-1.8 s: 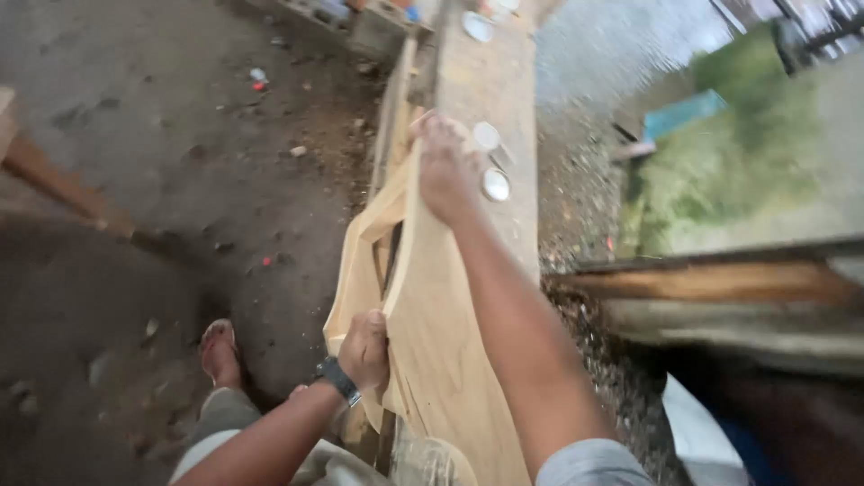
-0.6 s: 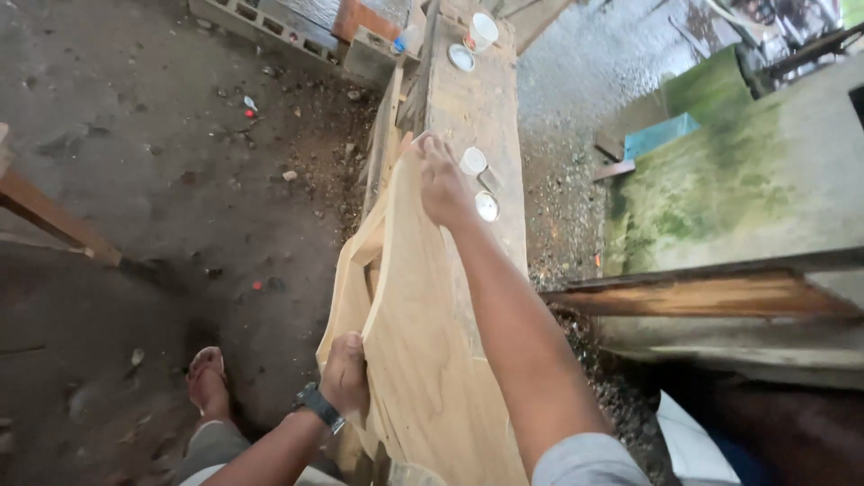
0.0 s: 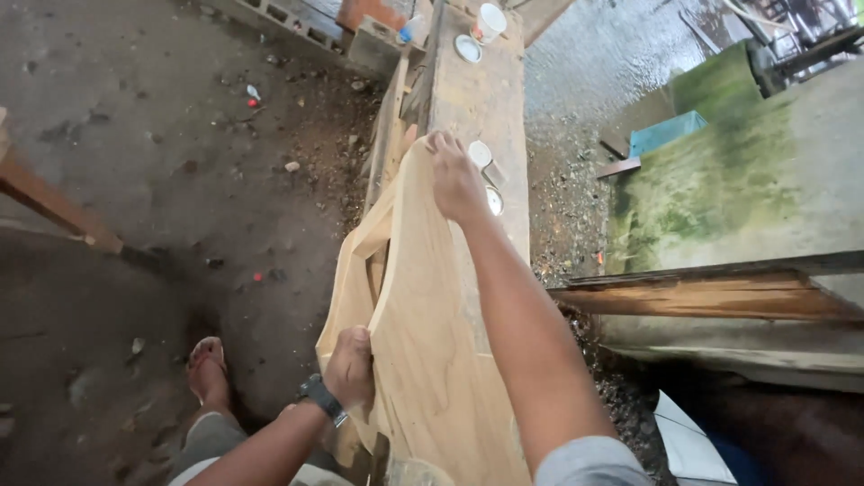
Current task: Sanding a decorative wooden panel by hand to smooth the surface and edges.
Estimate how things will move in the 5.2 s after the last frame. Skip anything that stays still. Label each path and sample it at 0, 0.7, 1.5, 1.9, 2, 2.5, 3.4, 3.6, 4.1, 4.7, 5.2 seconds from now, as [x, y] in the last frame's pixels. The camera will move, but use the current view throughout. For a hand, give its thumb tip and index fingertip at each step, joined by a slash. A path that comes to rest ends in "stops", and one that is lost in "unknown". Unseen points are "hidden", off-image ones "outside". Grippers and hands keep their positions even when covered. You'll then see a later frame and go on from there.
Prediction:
curved wooden panel assembly: [423, 340] [426, 344] [425, 344] [430, 340] [434, 344] [440, 344] [437, 349] [438, 349] [433, 352] [432, 339] [425, 340]
reddish-brown sandpaper piece: [436, 142] [430, 182] [438, 271] [446, 270] [456, 288] [470, 276] [475, 318] [458, 237] [458, 230] [442, 214] [434, 233]
left hand: [363, 327]/[396, 355] [365, 333]/[382, 369] [374, 333]/[393, 369] [380, 326]/[398, 358] [385, 318]/[414, 356] [393, 326]/[422, 349] [390, 327]/[420, 356] [386, 335]/[407, 367] [384, 329]/[407, 367] [377, 328]/[392, 360] [372, 330]/[393, 361]
right hand: [441, 150]/[427, 152] [431, 194]/[423, 169] [438, 297]/[435, 260] [448, 289]/[442, 257] [456, 310]/[452, 278] [466, 290]/[466, 264] [468, 341]/[471, 313] [451, 240]/[452, 225] [455, 237]/[453, 226] [439, 233]/[433, 209] [439, 247]/[420, 244]

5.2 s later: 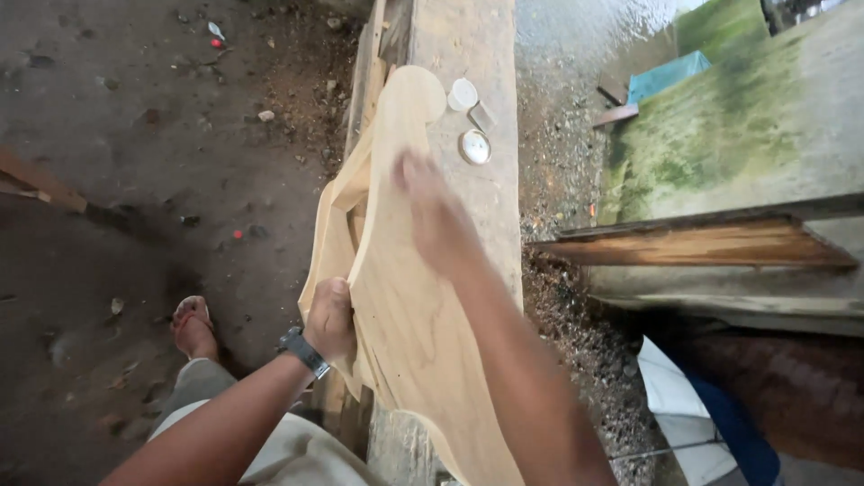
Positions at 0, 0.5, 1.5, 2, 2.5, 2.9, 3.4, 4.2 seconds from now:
curved wooden panel assembly: [404, 289] [405, 288] [402, 284] [404, 281] [403, 293] [396, 292] [387, 295] [369, 284]
reddish-brown sandpaper piece: [406, 170] [420, 245] [439, 328] [471, 274] [529, 415] [437, 391] [390, 393] outside
left hand: [345, 279]/[371, 312] [348, 282]/[374, 314] [345, 272]/[371, 310] [334, 272]/[363, 300] [345, 273]/[353, 291] [335, 274]/[335, 298] [327, 277]/[343, 284] [309, 263]/[312, 250]
right hand: [411, 185]/[391, 183] [433, 270]/[418, 234] [439, 346]/[432, 320] [477, 292]/[460, 280] [539, 412]/[550, 417] [448, 412]/[428, 395] [400, 409]/[380, 393] outside/[440, 481]

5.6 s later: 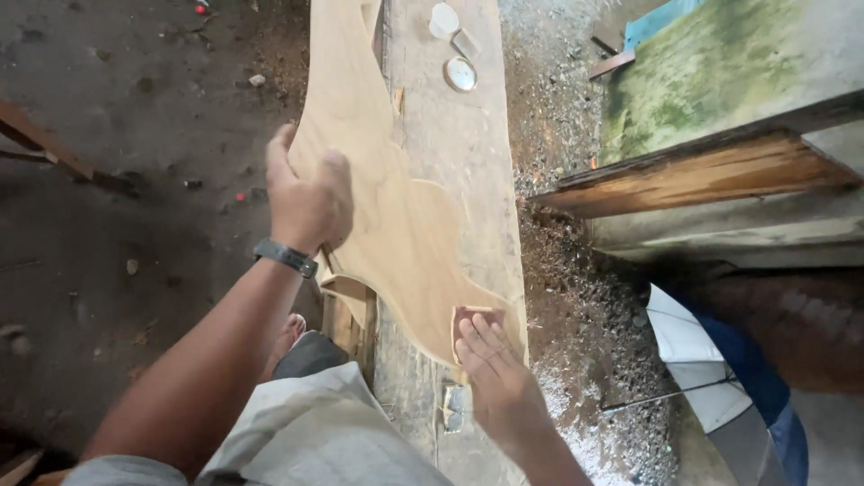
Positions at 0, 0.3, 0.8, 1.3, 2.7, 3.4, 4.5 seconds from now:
reddish-brown sandpaper piece: [477, 329] [436, 198] [430, 190] [440, 203] [422, 288] [418, 307] [453, 279]
left hand: [333, 153]/[287, 122] [356, 154]/[310, 117] [348, 154]/[302, 119] [340, 154]/[297, 118] [333, 148]/[296, 116] [331, 147]/[293, 114] [328, 139]/[302, 114]
right hand: [470, 350]/[456, 327] [425, 230]/[417, 213] [422, 220]/[415, 203] [427, 227]/[422, 209] [434, 325]/[406, 295] [427, 328]/[394, 312] [456, 312]/[434, 289]

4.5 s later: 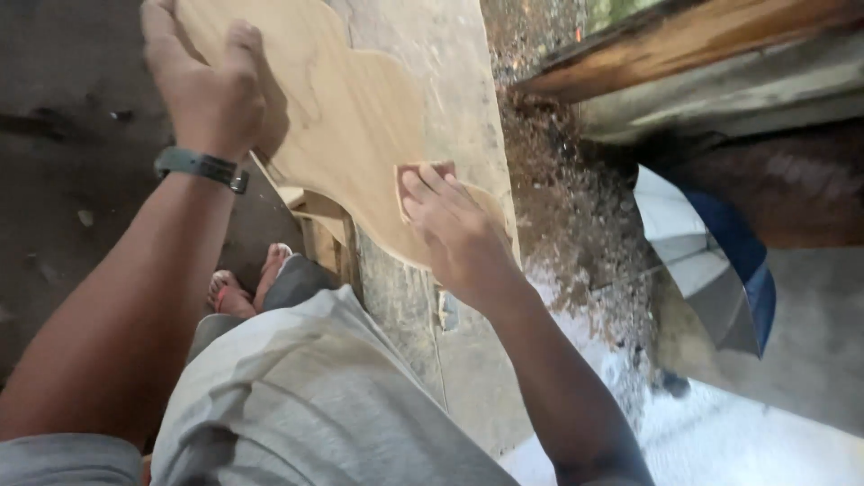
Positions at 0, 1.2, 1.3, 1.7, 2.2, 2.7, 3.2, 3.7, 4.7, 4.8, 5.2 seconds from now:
curved wooden panel assembly: [294, 65] [291, 68] [291, 67] [277, 67] [281, 67] [266, 62] [252, 57] [257, 63] [276, 63] [280, 59] [276, 65]
reddish-brown sandpaper piece: [423, 186] [483, 250] [490, 262] [472, 270] [472, 292] [474, 290] [486, 284] [482, 273] [441, 274] [398, 210] [445, 253]
left hand: [234, 18]/outside [231, 33]/outside [231, 34]/outside [216, 24]/outside [223, 17]/outside [200, 32]/outside [193, 24]/outside [196, 29]/outside [221, 34]/outside [228, 29]/outside [221, 38]/outside
right hand: [431, 223]/[402, 200] [479, 275]/[464, 244] [484, 286]/[470, 263] [496, 297]/[446, 266] [489, 318]/[443, 290] [467, 315]/[444, 300] [495, 306]/[463, 277] [479, 298]/[459, 271] [454, 302]/[414, 282] [424, 240]/[375, 215] [441, 274]/[415, 248]

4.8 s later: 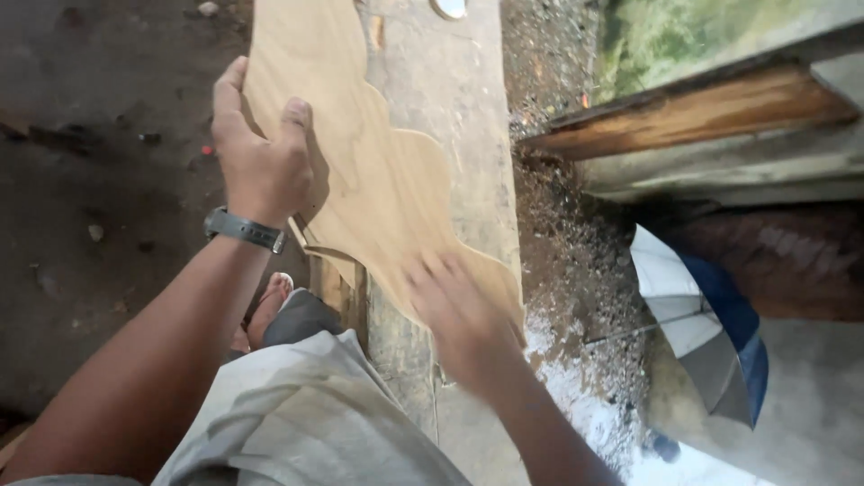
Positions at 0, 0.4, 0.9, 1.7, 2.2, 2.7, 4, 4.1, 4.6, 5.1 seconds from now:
curved wooden panel assembly: [335, 127] [331, 133] [334, 134] [327, 121] [342, 133] [331, 129] [358, 129] [355, 126] [333, 129] [337, 122]
reddish-brown sandpaper piece: [429, 277] [470, 322] [515, 241] [449, 198] [457, 194] [442, 172] [481, 249] [501, 266] [527, 303] [605, 305]
left hand: [294, 100]/[243, 58] [287, 107]/[238, 65] [301, 116]/[248, 73] [289, 100]/[234, 58] [304, 110]/[252, 67] [294, 109]/[242, 67] [315, 107]/[269, 64] [312, 105]/[264, 64] [291, 104]/[248, 67] [287, 102]/[249, 67]
right hand: [451, 308]/[407, 280] [466, 343]/[442, 314] [513, 260]/[487, 237] [445, 196]/[444, 226] [454, 196]/[453, 212] [439, 176]/[431, 182] [486, 269]/[474, 248] [498, 291]/[495, 264] [528, 322]/[527, 292] [613, 328]/[597, 321]

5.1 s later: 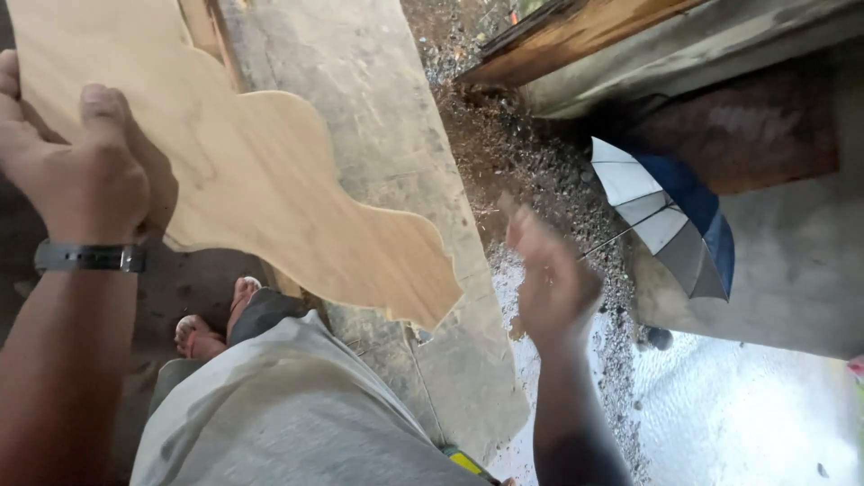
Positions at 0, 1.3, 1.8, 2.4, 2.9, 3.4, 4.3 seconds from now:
curved wooden panel assembly: [169, 100] [196, 103] [174, 100] [110, 126] [110, 134] [134, 123] [168, 119]
reddish-brown sandpaper piece: [516, 224] [467, 265] [545, 254] [528, 242] [476, 225] [406, 210] [418, 305]
left hand: [90, 90]/[14, 58] [115, 81]/[43, 55] [119, 113]/[103, 121] [48, 95]/[54, 160] [34, 113]/outside [69, 98]/[32, 69] [80, 93]/[17, 61]
right hand: [526, 245]/[513, 242] [472, 260]/[461, 255] [582, 249]/[563, 249] [533, 234]/[534, 222] [478, 216]/[478, 211] [402, 205]/[402, 200] [436, 332]/[411, 312]

